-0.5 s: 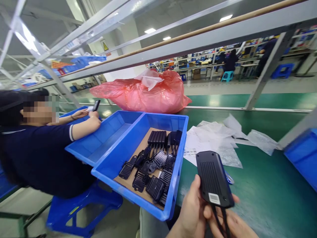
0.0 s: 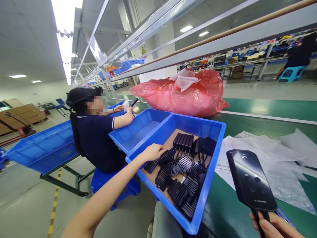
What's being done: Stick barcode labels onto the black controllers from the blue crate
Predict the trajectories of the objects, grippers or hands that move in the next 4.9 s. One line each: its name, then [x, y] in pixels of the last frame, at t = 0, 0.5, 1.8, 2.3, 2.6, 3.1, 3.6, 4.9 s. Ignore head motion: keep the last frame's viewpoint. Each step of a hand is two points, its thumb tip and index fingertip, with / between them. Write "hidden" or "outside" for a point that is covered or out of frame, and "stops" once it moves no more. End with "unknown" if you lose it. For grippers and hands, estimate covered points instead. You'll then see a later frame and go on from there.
black controller with cables: hidden hidden outside outside outside [255, 234] outside outside
black slotted mounting bracket: [153, 163] hidden outside [286, 201] [271, 197] [244, 197] [247, 197] [248, 198]
blue tweezers: [285, 217] [285, 217] [285, 217] [285, 217] [285, 217] [272, 196] outside outside
left hand: [165, 150]/[165, 153] [171, 157]/[174, 160] outside/[295, 233] outside/[291, 229] [258, 208]/[293, 228] [230, 191]/[260, 208] [232, 192]/[268, 211] [236, 194]/[270, 215]

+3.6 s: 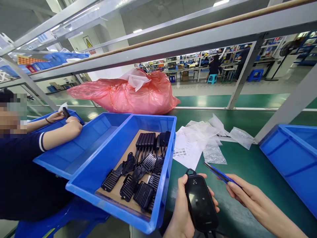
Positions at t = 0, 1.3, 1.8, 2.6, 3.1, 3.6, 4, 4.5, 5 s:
black controller with cables: [201, 202] [200, 205] [201, 207] [202, 209] [205, 207] [194, 183] [215, 173] [271, 175] [279, 185]
black slotted mounting bracket: [191, 173] [190, 174] [191, 176] [192, 177] [193, 176] [185, 163] [203, 154] hidden hidden
blue tweezers: [223, 177] [229, 189] [226, 191] [226, 193] [225, 201] [273, 181] [262, 180] outside outside
clear protective film: hidden hidden hidden hidden hidden [258, 181] [253, 170] [257, 172] [257, 172]
small bubble wrap bag: [214, 153] [214, 153] [214, 153] [214, 153] [214, 153] [214, 153] [214, 153] [214, 153] [214, 169]
left hand: [184, 174]/[204, 177] [184, 174]/[205, 179] [186, 175]/[206, 180] [186, 177]/[206, 182] [188, 177]/[206, 180] [183, 163]/[195, 165] [200, 155]/[215, 156] [193, 137]/[195, 137] [225, 184]/[225, 189]
right hand: [228, 182]/[228, 193] [225, 191]/[214, 179] [218, 187]/[212, 186] [215, 186]/[212, 189] [216, 189]/[209, 182] [256, 168]/[261, 179] [243, 173]/[241, 181] [282, 195]/[281, 218] [298, 215]/[279, 227]

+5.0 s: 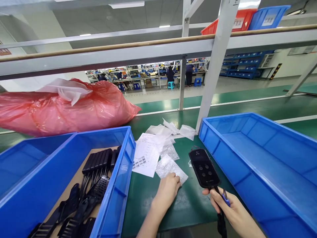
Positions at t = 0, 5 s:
small bubble wrap bag: [171, 169] [171, 155]
right hand: [211, 189]/[208, 202] [79, 170]/[50, 175]

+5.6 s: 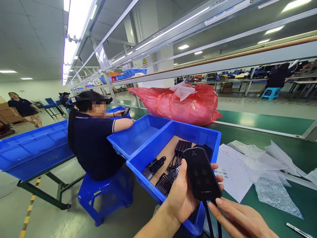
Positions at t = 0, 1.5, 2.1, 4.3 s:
black controller with cables: [202, 174] [174, 176] [176, 172] [181, 179]
left hand: [182, 158]/[215, 166] [172, 164]/[180, 163] [172, 162]/[184, 161] [164, 163]/[182, 159]
right hand: [224, 207]/[217, 205] [214, 171]/[217, 171] [214, 171]/[215, 170] unknown

